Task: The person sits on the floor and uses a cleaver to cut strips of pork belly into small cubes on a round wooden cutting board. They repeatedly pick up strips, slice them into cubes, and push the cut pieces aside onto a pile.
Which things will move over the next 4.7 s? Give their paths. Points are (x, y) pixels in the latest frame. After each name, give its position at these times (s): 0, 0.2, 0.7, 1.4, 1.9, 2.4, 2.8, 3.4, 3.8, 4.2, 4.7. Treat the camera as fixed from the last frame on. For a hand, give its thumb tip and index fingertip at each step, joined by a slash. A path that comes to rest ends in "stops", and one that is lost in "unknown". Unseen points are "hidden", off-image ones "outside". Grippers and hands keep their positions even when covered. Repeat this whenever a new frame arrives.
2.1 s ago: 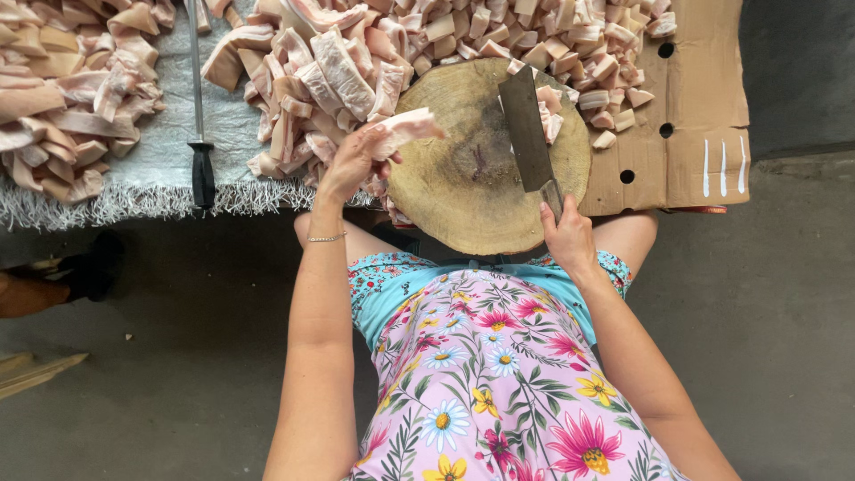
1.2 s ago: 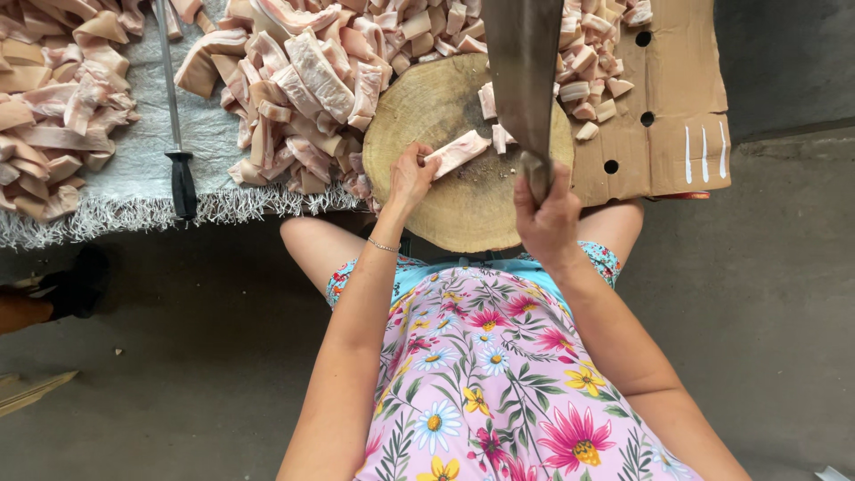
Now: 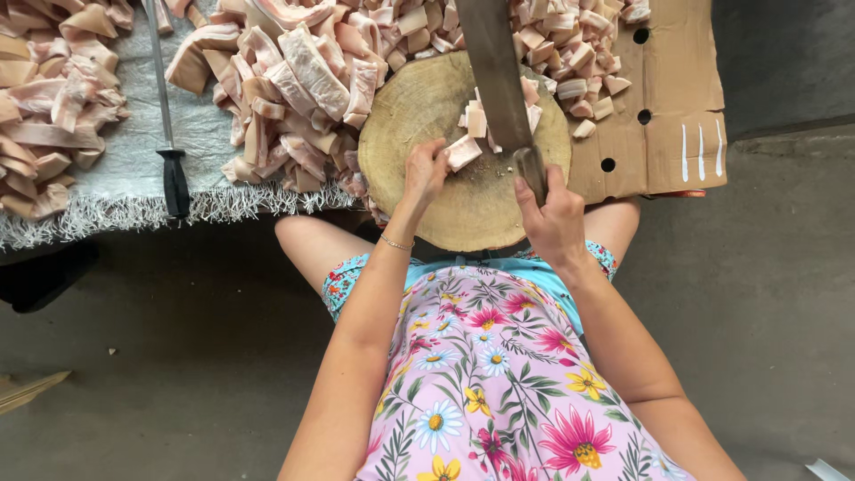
steel cleaver: (500, 80) (491, 88) (513, 112) (560, 89) (575, 28) (590, 40) (553, 135) (537, 125) (541, 69) (510, 112) (486, 130)
short pork belly strip: (361, 92) (361, 92) (361, 92) (361, 92) (361, 92) (361, 92) (377, 85) (472, 146) stops
handful of pork cubes: (502, 114) (502, 114) (502, 114) (610, 10) outside hidden hidden hidden hidden hidden hidden
left hand: (446, 150)/(442, 137) (436, 152)/(434, 143) (457, 162)/(450, 154) (520, 122)/(488, 49) (550, 3)/outside unknown
right hand: (520, 184)/(535, 179) (502, 193)/(521, 177) (528, 188)/(531, 194) (551, 166)/(563, 174) (572, 104)/(574, 109) (592, 142)/(594, 138) (558, 210)/(572, 204) (545, 196)/(561, 192) (536, 186)/(554, 173) (528, 185)/(544, 176) (506, 198)/(526, 191)

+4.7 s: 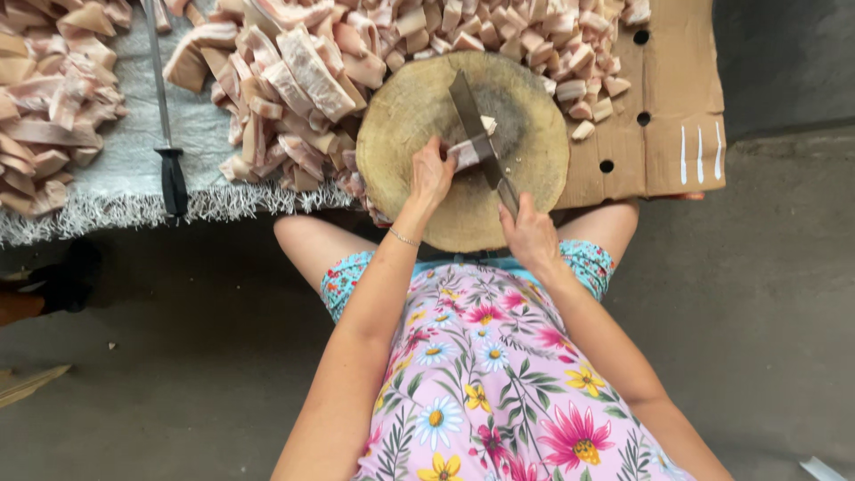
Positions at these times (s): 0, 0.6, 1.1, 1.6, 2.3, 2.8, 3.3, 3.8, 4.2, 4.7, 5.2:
steel cleaver: (477, 136) (464, 141) (497, 97) (501, 136) (513, 125) (506, 130) (478, 129) (536, 80) (505, 111) (478, 134) (463, 138)
wide white pork belly strip: (315, 75) (315, 75) (315, 75) (305, 74) (462, 157) (466, 156) (453, 157) stops
left hand: (454, 154)/(448, 148) (452, 154)/(450, 142) (400, 131)/(388, 116) (334, 100)/(285, 76) (435, 183)/(432, 134) (446, 163)/(429, 153) (437, 161)/(427, 152) (441, 161)/(431, 151) (442, 159)/(432, 150) (443, 157)/(435, 149) (448, 155)/(439, 149)
right hand: (498, 204)/(518, 198) (490, 209)/(508, 196) (517, 196)/(530, 190) (521, 208)/(536, 201) (523, 197)/(542, 192) (519, 195)/(535, 189) (500, 196)/(521, 188) (521, 187)/(539, 176) (523, 189)/(533, 190) (502, 202)/(520, 196) (490, 205)/(508, 195)

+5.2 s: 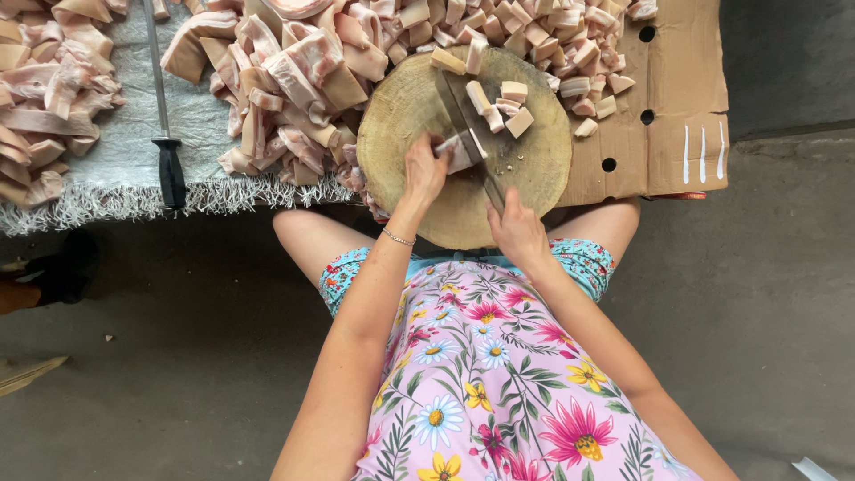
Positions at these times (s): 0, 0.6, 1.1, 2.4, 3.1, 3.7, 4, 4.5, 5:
steel cleaver: (465, 131) (527, 79) (482, 124) (497, 95) (523, 111) (511, 137) (513, 137) stops
pink-streaked pork belly strip: (313, 55) (313, 55) (313, 55) (313, 55) (313, 55) (312, 46) (390, 49) (449, 134) (460, 127)
left hand: (449, 148)/(439, 141) (437, 147)/(435, 134) (450, 152)/(461, 132) (453, 162)/(446, 140) (431, 83)/(410, 37) (314, 36)/(307, 32) (373, 56)/(377, 47) (422, 145)/(422, 131) (450, 129)/(446, 125)
right hand: (491, 200)/(509, 190) (512, 189)/(530, 180) (505, 194)/(517, 195) (518, 164)/(517, 171) (536, 197)/(543, 199) stops

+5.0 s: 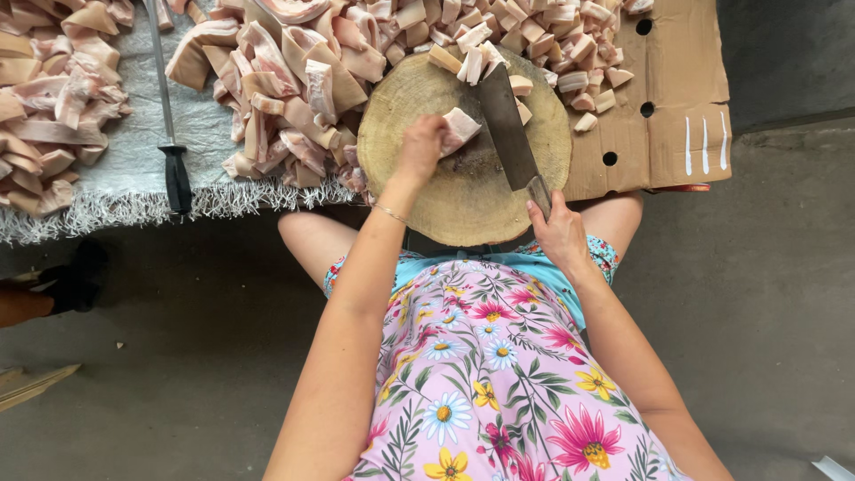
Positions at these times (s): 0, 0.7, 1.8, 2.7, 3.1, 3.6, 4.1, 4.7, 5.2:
steel cleaver: (509, 134) (505, 131) (504, 74) (497, 84) (495, 119) (476, 138) (507, 83) (504, 94) (460, 155)
pink-streaked pork belly strip: (456, 131) (459, 150) (450, 147) (462, 150) (455, 151) (451, 147) (455, 151) (456, 162) hidden
left hand: (447, 133)/(443, 129) (451, 164)/(434, 152) (426, 150)/(429, 139) (443, 151)/(441, 144) (439, 151)/(439, 143) (440, 145)/(434, 143) (430, 148)/(426, 135) (447, 154)/(445, 149) (327, 110)/(297, 90)
right hand: (529, 204)/(547, 198) (527, 202)/(543, 194) (523, 173)/(539, 168) (508, 186)/(526, 177) (518, 194)/(533, 191) (504, 205)/(522, 199) (507, 190)/(524, 176) (514, 191)/(526, 192) (499, 214)/(515, 210)

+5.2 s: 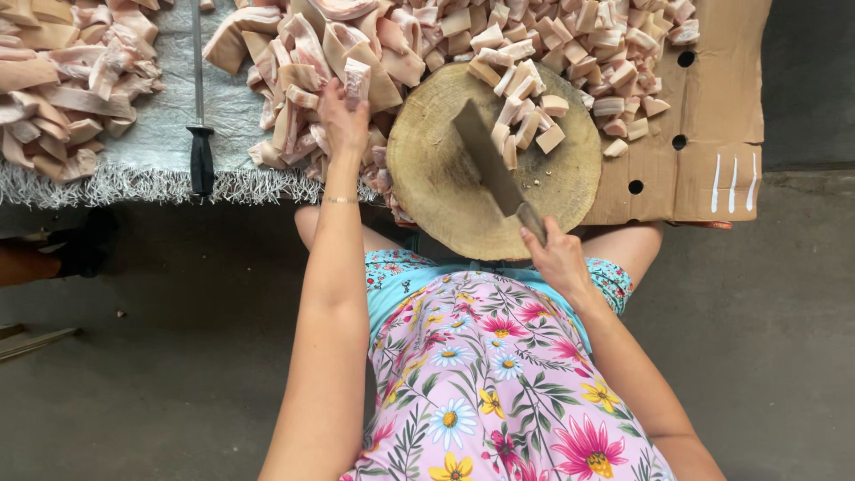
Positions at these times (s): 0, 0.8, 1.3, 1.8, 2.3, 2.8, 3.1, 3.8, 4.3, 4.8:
steel cleaver: (492, 166) (541, 139) (538, 140) (502, 142) (515, 99) (544, 97) (485, 146) (533, 140) (539, 145) (542, 143)
short white pork belly strip: (357, 83) (490, 157) (491, 158) (486, 165) (485, 169) (479, 171) (475, 170) hidden hidden hidden
long narrow pork belly strip: (338, 143) (338, 143) (338, 143) (338, 143) (338, 143) (338, 143) (338, 143) (338, 143) (333, 138) (384, 143)
left hand: (361, 106)/(335, 83) (472, 145)/(471, 138) (472, 176)/(458, 174) (464, 167)/(458, 160) (469, 170)/(463, 166) (468, 170)/(461, 167) (465, 170)/(459, 165) (381, 112)/(385, 89) (343, 141)/(334, 143) (380, 146)/(386, 143)
right hand: (525, 229)/(540, 227) (553, 210)/(570, 207) (550, 210)/(563, 208) (524, 208)/(544, 198) (524, 208)/(544, 195) (535, 208)/(553, 206) (507, 219)/(525, 216) (545, 228)/(558, 222) (551, 218)/(569, 214) (554, 214)/(571, 213)

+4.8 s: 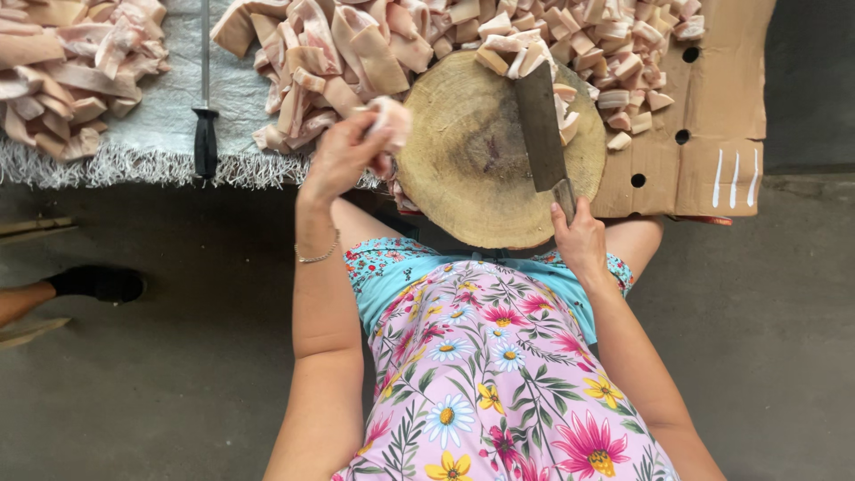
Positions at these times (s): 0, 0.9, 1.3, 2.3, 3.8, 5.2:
steel cleaver: (542, 134) (514, 123) (542, 87) (494, 133) (483, 137) (616, 31)
long narrow pork belly strip: (387, 128) (483, 161) (476, 163) (466, 162) (473, 161) hidden
bunch of pork cubes: (540, 80) (540, 80) (540, 80) (540, 80) (540, 80) outside
left hand: (383, 133)/(389, 130) (448, 168)/(442, 163) (449, 164)/(444, 162) (451, 161)/(445, 157) (461, 157)/(459, 151) (581, 4)/outside
right hand: (553, 205)/(570, 205) (529, 204)/(548, 194) (548, 190)/(565, 187) (513, 205)/(532, 200) (511, 212)/(527, 209) (596, 107)/(605, 113)

